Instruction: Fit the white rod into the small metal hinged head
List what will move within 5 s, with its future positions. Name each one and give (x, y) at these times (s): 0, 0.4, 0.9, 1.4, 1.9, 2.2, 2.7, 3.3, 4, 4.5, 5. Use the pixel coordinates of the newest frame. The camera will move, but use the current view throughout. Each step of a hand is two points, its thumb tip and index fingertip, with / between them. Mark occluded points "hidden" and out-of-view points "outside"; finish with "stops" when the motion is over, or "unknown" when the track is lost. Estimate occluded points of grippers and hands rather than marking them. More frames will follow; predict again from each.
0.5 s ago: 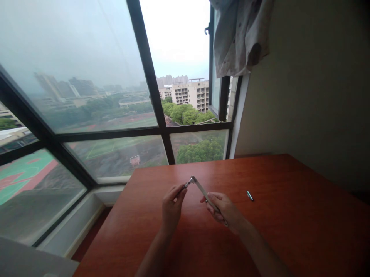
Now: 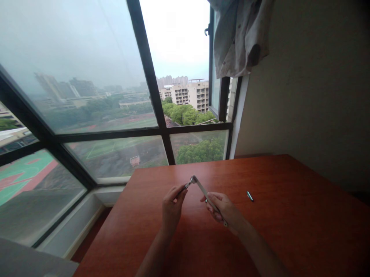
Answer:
white toothbrush-like rod: (208, 199) (206, 199) (208, 200) (208, 192) (211, 190) (211, 191) (211, 192) (212, 191) (211, 190) (215, 187) (241, 191)
left hand: (187, 192)/(188, 186) (183, 190)/(184, 184) (186, 191)/(186, 185) (188, 190)/(193, 190) (188, 190)/(192, 194) (190, 192)/(193, 195) (190, 192)/(194, 195) (189, 191)/(193, 194) (187, 190)/(191, 189) stops
right hand: (208, 193)/(202, 201) (207, 195)/(201, 204) (207, 194)/(201, 204) (207, 195)/(204, 197) (212, 193)/(208, 191) (212, 193)/(209, 192) (212, 193)/(208, 192) (212, 193)/(208, 193) (212, 192)/(209, 199) (215, 188)/(212, 193) (240, 192)/(240, 194)

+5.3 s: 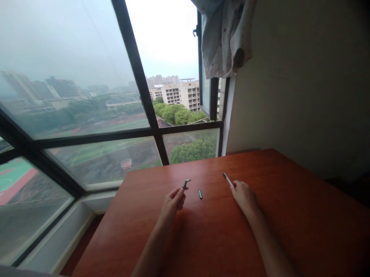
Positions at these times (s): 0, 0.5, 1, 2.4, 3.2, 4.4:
metal razor handle: (184, 187) (184, 186) hidden (186, 188) (192, 190) (197, 194)
white toothbrush-like rod: (233, 186) (235, 187) (236, 189) (238, 193) stops
razor blade cartridge: (200, 194) (200, 194) (200, 194) (200, 195) (203, 184) (204, 186)
right hand: (233, 187)/(233, 186) (235, 188)/(236, 191) (237, 189)/(237, 193) (203, 199)/(201, 195) (206, 187)/(203, 181) (210, 192)/(202, 181)

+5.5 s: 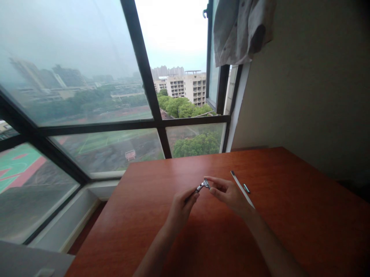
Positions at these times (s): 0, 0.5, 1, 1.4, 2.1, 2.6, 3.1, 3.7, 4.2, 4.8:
metal razor handle: (198, 189) (198, 188) (197, 188) (198, 188) (198, 189) (198, 189) (196, 186) (202, 195) (230, 180) (231, 181)
razor blade cartridge: (207, 185) (207, 183) (207, 183) (207, 182) (207, 182) (207, 182) (204, 180) (207, 176) (224, 174) (226, 175)
left hand: (200, 195)/(203, 195) (198, 194)/(201, 193) (198, 193)/(200, 196) (199, 194)/(201, 196) (199, 194)/(201, 195) (199, 193)/(201, 194) (197, 191)/(200, 192) (201, 193)/(207, 202) stops
right hand: (209, 190)/(203, 179) (209, 188)/(204, 179) (208, 187)/(204, 180) (209, 186)/(205, 179) (207, 186)/(204, 179) (206, 186)/(204, 179) (207, 185)/(204, 176) (204, 186)/(202, 190) (229, 181)/(229, 184) (232, 183)/(232, 184)

